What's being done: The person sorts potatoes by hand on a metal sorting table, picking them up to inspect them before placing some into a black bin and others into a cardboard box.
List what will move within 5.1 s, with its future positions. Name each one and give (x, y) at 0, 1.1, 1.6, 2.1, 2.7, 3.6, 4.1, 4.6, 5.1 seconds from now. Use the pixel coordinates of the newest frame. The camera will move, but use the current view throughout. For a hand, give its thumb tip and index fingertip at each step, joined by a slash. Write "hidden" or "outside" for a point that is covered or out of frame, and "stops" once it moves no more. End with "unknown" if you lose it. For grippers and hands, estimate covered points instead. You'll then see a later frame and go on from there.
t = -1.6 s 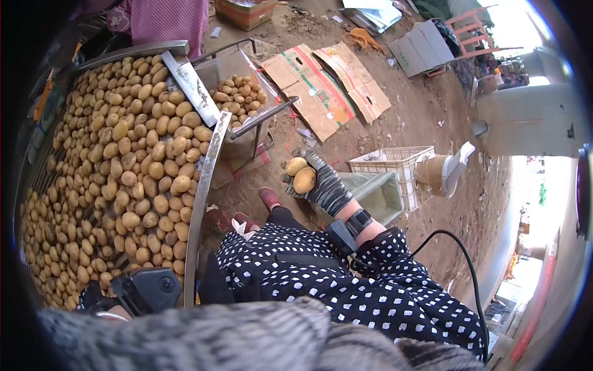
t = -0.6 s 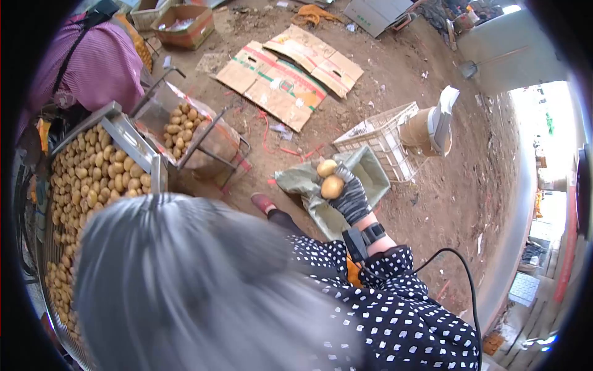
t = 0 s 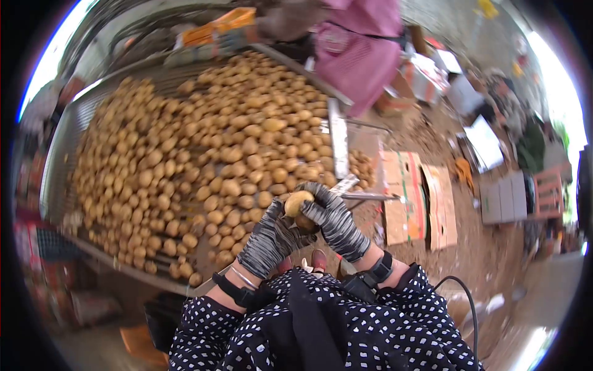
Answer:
pale yellow potato: (297, 202) (235, 217) (345, 214) hidden hidden hidden hidden hidden hidden
golden brown potato: (306, 221) (169, 366) hidden hidden hidden hidden hidden hidden hidden
left hand: (275, 200)/(302, 203) (166, 366)/(166, 364) (164, 243)/(161, 233) (197, 201)/(193, 188) (204, 204)/(193, 189) (205, 165)/(194, 152) (188, 256)/(175, 248) (227, 238)/(218, 223) (231, 190)/(211, 166)
right hand: (303, 204)/(300, 188) (221, 209)/(225, 211) (343, 198)/(338, 206) (404, 329)/(408, 327) (347, 147)/(344, 138) (284, 168)/(271, 150) (278, 174)/(268, 154) (269, 166)/(268, 160) (224, 171)/(214, 153)

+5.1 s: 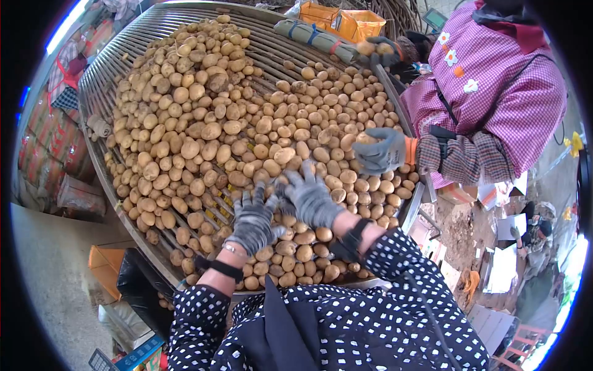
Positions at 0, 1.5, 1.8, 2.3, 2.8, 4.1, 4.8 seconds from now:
tan potato: hidden (278, 184) (286, 201) (259, 215) (233, 228) (214, 237) hidden
left hand: (281, 228)/(273, 191) (271, 186)/(279, 180) (289, 206)/(284, 191) (276, 217)/(275, 210) (238, 218)/(234, 208) (207, 219)/(219, 203) (149, 298)/(141, 293)
right hand: (284, 205)/(283, 179) (287, 198)/(280, 167) (323, 170)/(319, 153) (333, 171)/(326, 156) (257, 163)/(257, 138) (303, 201)/(304, 176) (295, 218)/(287, 195)

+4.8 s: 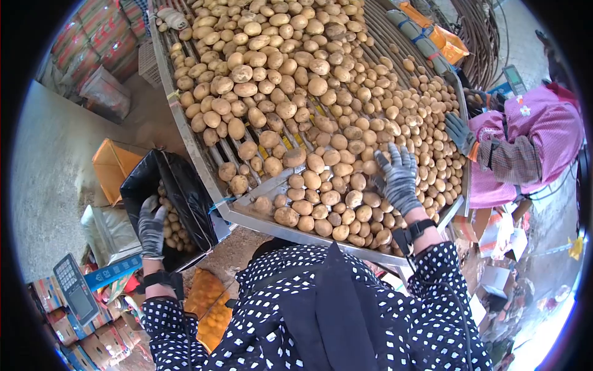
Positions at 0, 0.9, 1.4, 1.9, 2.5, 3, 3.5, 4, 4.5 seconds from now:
round brown potato: hidden (209, 164) (245, 188) (241, 186) (236, 184) (266, 174) (262, 178) (171, 205) hidden
round tan potato: hidden (241, 184) hidden hidden (252, 166) (254, 147) (270, 147) (166, 178) hidden
oval brown potato: hidden hidden hidden hidden hidden (284, 156) (285, 169) (187, 193) hidden
oval tan potato: (295, 158) (295, 158) (295, 158) (295, 158) (294, 145) (293, 132) (294, 149) (186, 170) hidden
left hand: (165, 209)/(157, 201) (219, 149)/(224, 146) (238, 193)/(241, 177) (242, 194)/(246, 179) (244, 171)/(255, 161) (263, 166)/(269, 149) (272, 156)/(283, 145) (156, 174)/(186, 163) (215, 151)/(219, 131)
right hand: (372, 178)/(376, 153) (322, 213)/(313, 202) (298, 215)/(292, 213) (308, 198)/(300, 175) (275, 139)/(274, 135) (291, 138)/(291, 124) (295, 145)/(294, 141) (309, 142)/(301, 143) (341, 145)/(331, 142)

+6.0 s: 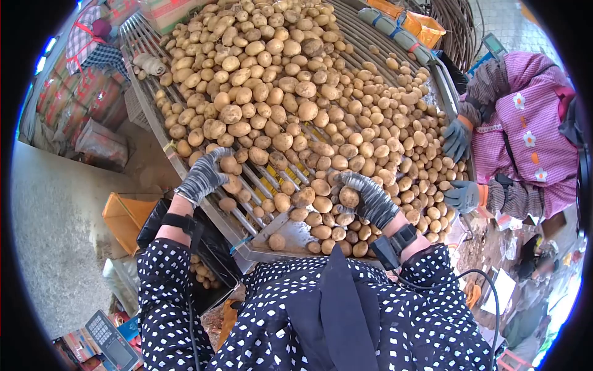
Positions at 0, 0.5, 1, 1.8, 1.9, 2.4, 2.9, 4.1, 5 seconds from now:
blemished round potato: (348, 197) (334, 193) (304, 198) (350, 185) (351, 181) (315, 207) hidden hidden hidden
large oval potato: (230, 165) (255, 207) (270, 214) (319, 208) (327, 203) (294, 234) hidden hidden hidden
light brown potato: hidden (284, 207) (284, 207) (330, 185) (333, 180) (292, 209) hidden hidden hidden
left hand: (225, 177)/(226, 152) (252, 212)/(257, 179) (263, 223)/(272, 187) (321, 183)/(333, 180) (322, 174)/(337, 174) (263, 198)/(298, 190) (200, 250)/(190, 236) (172, 242)/(164, 234) (313, 127)/(312, 105)
right hand: (346, 176)/(336, 177) (336, 189)/(328, 177) (299, 194)/(296, 182) (346, 171)/(340, 161) (348, 166)/(346, 154) (365, 175)/(344, 161) (378, 248)/(371, 227) (366, 202)/(361, 182) (402, 213)/(408, 198)

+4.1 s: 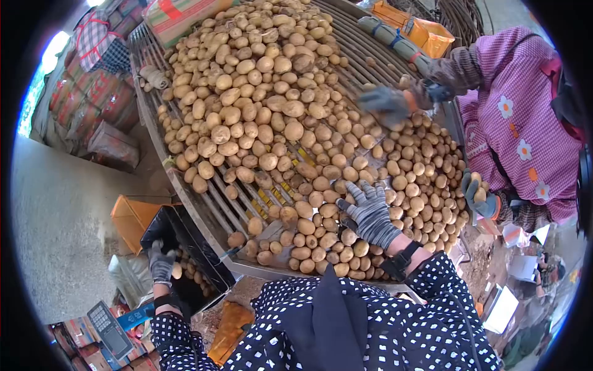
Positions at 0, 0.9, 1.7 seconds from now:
small tan potato: hidden (299, 135) (322, 140)
left hand: (169, 245)/(162, 238) (298, 145)/(298, 122) (324, 151)/(314, 129)
right hand: (346, 222)/(342, 202) (386, 234)/(393, 219) (385, 235)/(392, 222)

